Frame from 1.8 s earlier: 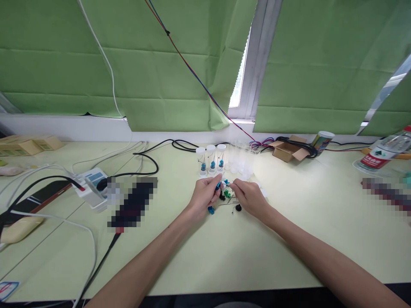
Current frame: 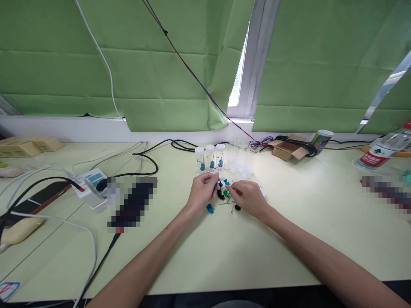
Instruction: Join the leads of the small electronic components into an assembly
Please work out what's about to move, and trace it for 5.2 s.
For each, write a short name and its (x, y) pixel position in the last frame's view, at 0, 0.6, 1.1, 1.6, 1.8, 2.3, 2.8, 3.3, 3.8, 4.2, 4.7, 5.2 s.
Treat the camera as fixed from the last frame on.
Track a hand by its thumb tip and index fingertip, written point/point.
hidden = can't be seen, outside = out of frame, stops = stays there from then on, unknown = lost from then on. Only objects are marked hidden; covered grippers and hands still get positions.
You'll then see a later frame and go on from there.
left hand: (221, 173)/(220, 182) (226, 179)/(224, 184) (227, 183)/(226, 187) (224, 178)/(224, 183) (220, 174)/(220, 179) (219, 174)/(222, 181) (221, 176)/(222, 182) stops
right hand: (229, 187)/(237, 199) (227, 187)/(233, 198) (231, 182)/(228, 187) (230, 186)/(228, 190) (228, 188)/(226, 191) (233, 184)/(229, 186) (224, 193)/(216, 184) (225, 193)/(217, 190) (227, 188)/(223, 187) stops

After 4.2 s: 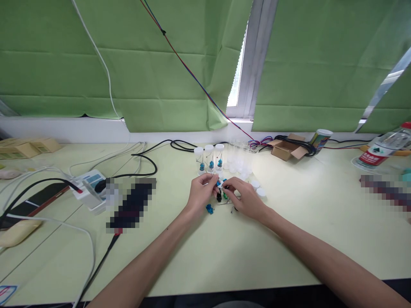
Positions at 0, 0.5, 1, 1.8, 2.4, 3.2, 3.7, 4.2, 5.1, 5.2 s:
right hand: (227, 190)/(223, 189) (227, 190)/(223, 188) (226, 192)/(222, 190) (226, 192)/(222, 190) (226, 192)/(223, 189) (227, 189)/(224, 186) (228, 189)/(224, 186) (228, 189)/(224, 187) (230, 185)/(227, 185) (230, 184)/(228, 184)

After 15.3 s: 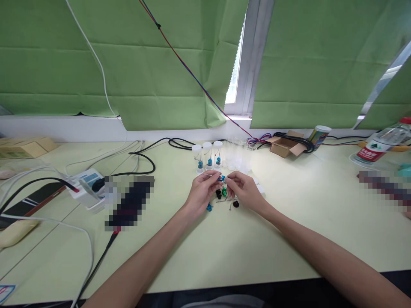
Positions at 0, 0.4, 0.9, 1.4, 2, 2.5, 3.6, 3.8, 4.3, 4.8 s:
left hand: (222, 173)/(219, 175) (223, 173)/(220, 174) (221, 171)/(224, 178) stops
right hand: (227, 180)/(227, 184) (226, 179)/(229, 188) (227, 179)/(229, 188) (227, 179)/(229, 189) (227, 178)/(231, 192) (227, 177)/(229, 190) (226, 180)/(228, 191) (226, 179)/(228, 191) (226, 179)/(229, 192) (225, 181)/(224, 181)

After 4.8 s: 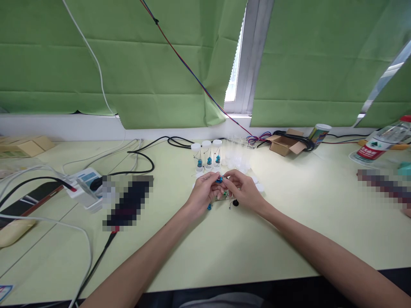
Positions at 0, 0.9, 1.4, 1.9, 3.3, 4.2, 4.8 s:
right hand: (224, 180)/(224, 180) (226, 178)/(228, 190) stops

